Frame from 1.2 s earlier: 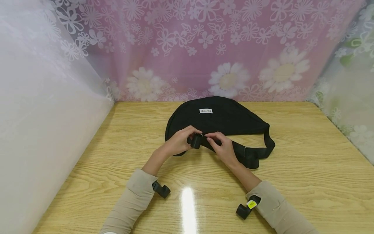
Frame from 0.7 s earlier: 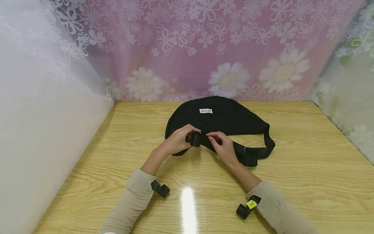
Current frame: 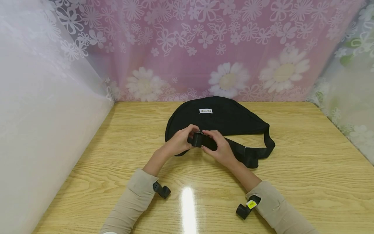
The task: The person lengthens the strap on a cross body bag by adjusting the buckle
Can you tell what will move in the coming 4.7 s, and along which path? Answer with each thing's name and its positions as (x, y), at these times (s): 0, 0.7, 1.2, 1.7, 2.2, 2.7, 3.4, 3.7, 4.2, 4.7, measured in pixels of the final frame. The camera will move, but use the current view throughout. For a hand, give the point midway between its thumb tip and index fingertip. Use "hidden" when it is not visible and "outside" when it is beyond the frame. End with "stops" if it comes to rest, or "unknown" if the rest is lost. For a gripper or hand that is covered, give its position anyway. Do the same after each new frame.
left hand: (202, 139) (203, 141) (203, 141) (203, 142) (202, 138) (201, 138) (199, 138) (196, 137) (191, 135) (189, 134)

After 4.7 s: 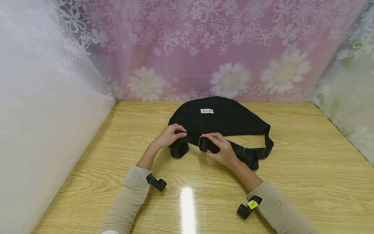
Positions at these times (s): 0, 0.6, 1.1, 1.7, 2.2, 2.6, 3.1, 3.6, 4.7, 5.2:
left hand: (190, 134) (187, 131) (185, 130) (180, 128) (200, 136) (205, 140) stops
right hand: (208, 143) (208, 142) (209, 143) (207, 142) (209, 140) (209, 139) (209, 139) (209, 139) (212, 137) (214, 136)

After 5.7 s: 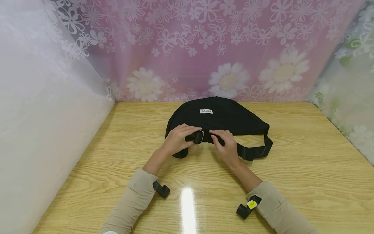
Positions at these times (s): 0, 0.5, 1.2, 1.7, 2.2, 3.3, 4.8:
right hand: (214, 134) (214, 135) (214, 135) (216, 133) (215, 134) (216, 134) (208, 138)

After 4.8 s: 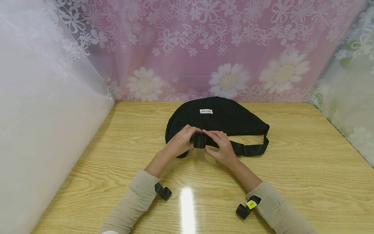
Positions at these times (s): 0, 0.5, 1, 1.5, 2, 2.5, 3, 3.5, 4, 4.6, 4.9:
left hand: (204, 138) (203, 138) (204, 139) (200, 137) (199, 137) (196, 137) (192, 135) (189, 134) (189, 134) (183, 131) (182, 130)

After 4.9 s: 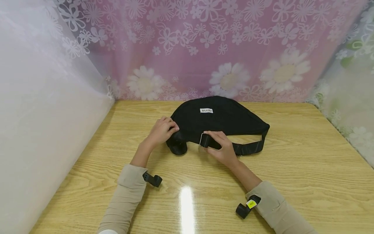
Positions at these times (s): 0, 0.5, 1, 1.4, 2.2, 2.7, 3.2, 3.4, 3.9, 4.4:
left hand: (182, 129) (180, 128) (175, 127) (173, 127) (204, 138) stops

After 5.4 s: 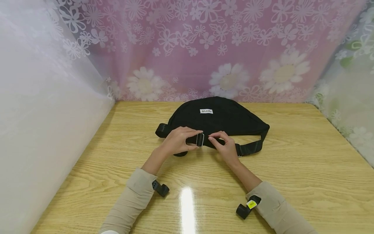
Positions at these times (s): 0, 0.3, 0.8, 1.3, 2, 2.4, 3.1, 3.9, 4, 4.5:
right hand: (213, 137) (211, 139) (213, 137) (212, 137) (214, 137) (212, 138) (213, 138) (211, 138) (209, 139) (206, 141)

